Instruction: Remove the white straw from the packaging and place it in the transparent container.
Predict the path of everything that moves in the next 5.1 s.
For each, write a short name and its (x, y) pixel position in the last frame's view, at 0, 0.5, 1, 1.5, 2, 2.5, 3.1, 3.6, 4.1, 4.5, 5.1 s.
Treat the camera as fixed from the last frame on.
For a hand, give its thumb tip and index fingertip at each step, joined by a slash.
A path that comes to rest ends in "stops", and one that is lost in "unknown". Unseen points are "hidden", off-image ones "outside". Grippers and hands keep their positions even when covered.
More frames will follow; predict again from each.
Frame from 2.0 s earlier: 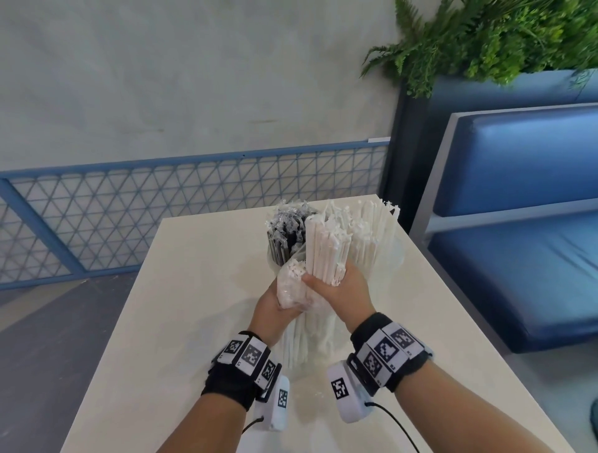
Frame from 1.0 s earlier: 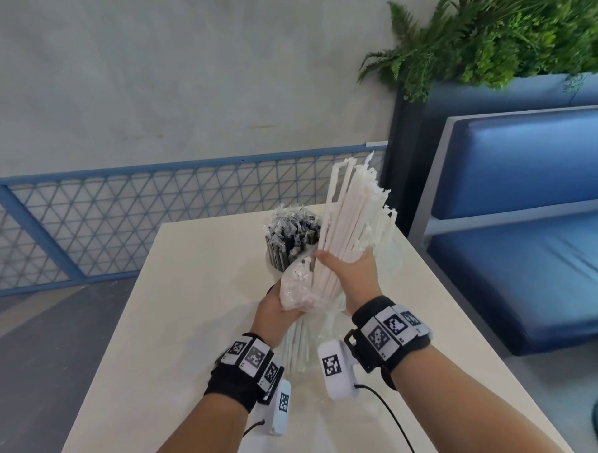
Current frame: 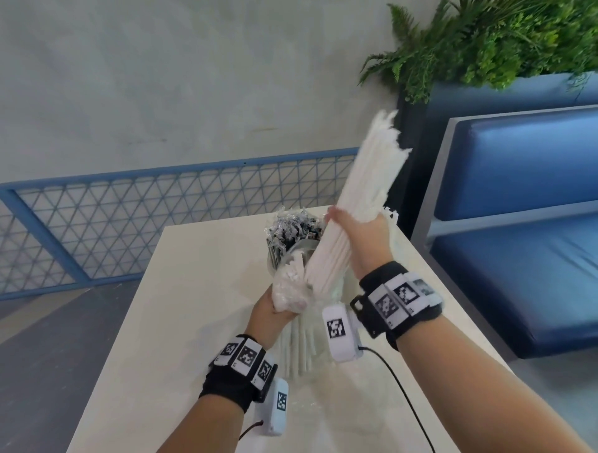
bundle of white wrapped straws: (358, 204) (412, 196) (468, 169) (462, 134) (374, 230) (371, 231) hidden hidden hidden hidden hidden
bundle of white wrapped straws: (293, 306) (289, 311) (306, 304) (316, 306) (321, 306) (320, 306) (315, 312) (313, 309) (322, 314) (337, 290) (349, 259)
clear plastic packaging bag: (301, 316) (300, 311) (316, 305) (325, 304) (329, 305) (328, 305) (323, 318) (321, 326) (318, 332) (327, 323) (329, 301)
left hand: (305, 310)/(295, 287) (297, 301)/(288, 282) (312, 290)/(304, 271) (319, 291)/(312, 273) (328, 290)/(312, 276) (326, 293)/(315, 283) (326, 304)/(312, 285) (329, 331)/(322, 290) (332, 338)/(328, 300) (331, 311)/(331, 303) (340, 320)/(336, 307)
right hand: (328, 210)/(341, 206) (396, 181)/(402, 183) (429, 167)/(443, 165) (421, 144)/(442, 137) (363, 243)/(367, 237) (363, 224)/(371, 209) (335, 289)/(334, 267) (301, 308)/(308, 274) (301, 297)/(315, 296) (321, 276)/(330, 264) (327, 243)/(337, 228)

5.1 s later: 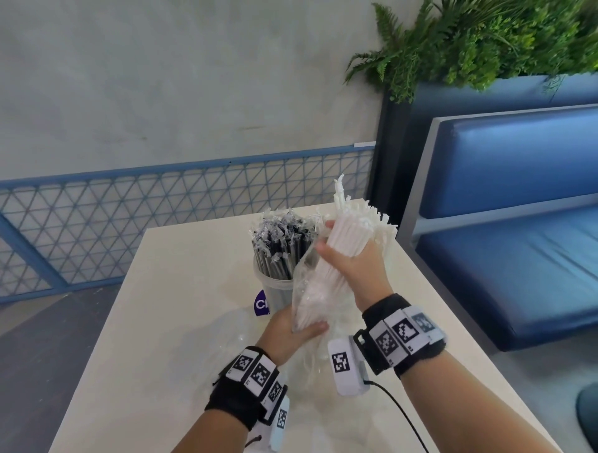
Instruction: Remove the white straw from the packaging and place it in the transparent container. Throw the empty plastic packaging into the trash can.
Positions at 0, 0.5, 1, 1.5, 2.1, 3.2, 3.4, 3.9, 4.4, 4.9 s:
bundle of white wrapped straws: (336, 262) (360, 237) (408, 200) (395, 187) (387, 196) (363, 235) (363, 240) stops
clear plastic packaging bag: (317, 304) (321, 293) (306, 304) (303, 288) (307, 275) (293, 279) (278, 286) (297, 340) (298, 364) (288, 365)
left hand: (328, 323)/(324, 310) (321, 307)/(317, 285) (289, 306)/(295, 319) (282, 296)/(292, 302) (293, 282)/(304, 290) (273, 295)/(286, 303) (254, 304)/(275, 312) (271, 331)/(213, 302) (257, 337)/(249, 346) (228, 363)/(239, 345)
right hand: (313, 246)/(324, 231) (341, 227)/(352, 220) (394, 178)/(402, 177) (368, 178)/(379, 175) (361, 192)/(365, 183) (338, 256)/(369, 228) (345, 295)/(380, 261) (349, 340)/(347, 340) (347, 341)/(347, 346) (340, 351)/(347, 319)

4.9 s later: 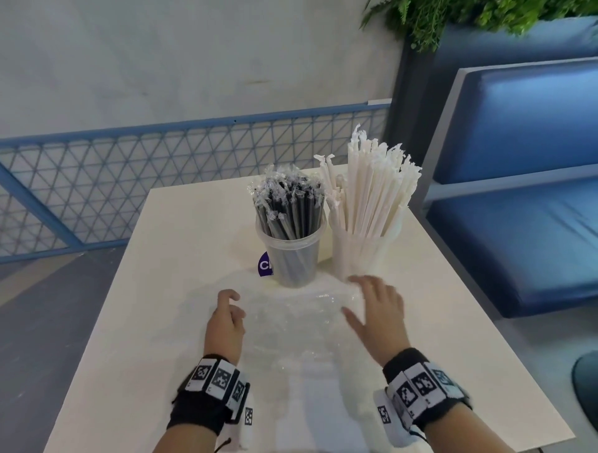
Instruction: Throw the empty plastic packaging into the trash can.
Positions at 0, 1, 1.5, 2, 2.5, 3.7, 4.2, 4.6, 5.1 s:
bundle of white wrapped straws: (371, 200) (371, 200) (371, 200) (371, 200) (367, 193) (367, 209) (367, 194) (362, 217) (362, 217)
clear plastic packaging bag: (290, 322) (283, 323) (298, 332) (315, 324) (315, 324) (315, 324) (315, 324) (315, 324) (276, 333)
left hand: (231, 319)/(241, 303) (317, 362)/(296, 311) (290, 377)/(261, 306) (366, 266)/(334, 216) (379, 224)/(341, 180) (374, 233)/(339, 176) (382, 198)/(355, 159) (332, 264)/(330, 255) (282, 333)/(287, 301)
right hand: (341, 311)/(350, 281) (317, 358)/(337, 312) (346, 384)/(359, 313) (372, 250)/(415, 214) (359, 222)/(375, 172) (369, 216)/(393, 165) (364, 185)/(379, 150) (363, 227)/(363, 219) (303, 333)/(302, 299)

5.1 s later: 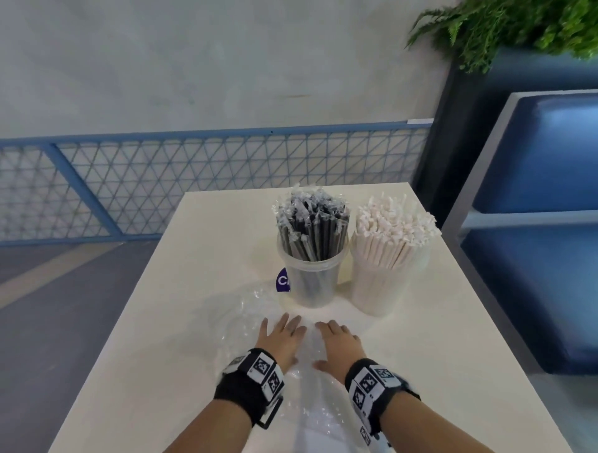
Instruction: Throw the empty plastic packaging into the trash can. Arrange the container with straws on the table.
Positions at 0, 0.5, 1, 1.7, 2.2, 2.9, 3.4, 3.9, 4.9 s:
clear plastic packaging bag: (285, 355) (228, 319) (216, 294) (203, 286) (217, 324) hidden hidden hidden outside
left hand: (292, 355)/(301, 322) (165, 308)/(174, 311) (181, 310)/(193, 292) (172, 290)/(187, 305) (202, 332)/(198, 310) unknown
right hand: (313, 358)/(316, 321) (271, 312)/(277, 316) (263, 292)/(254, 286) (250, 285)/(252, 284) (262, 324)/(248, 310) unknown

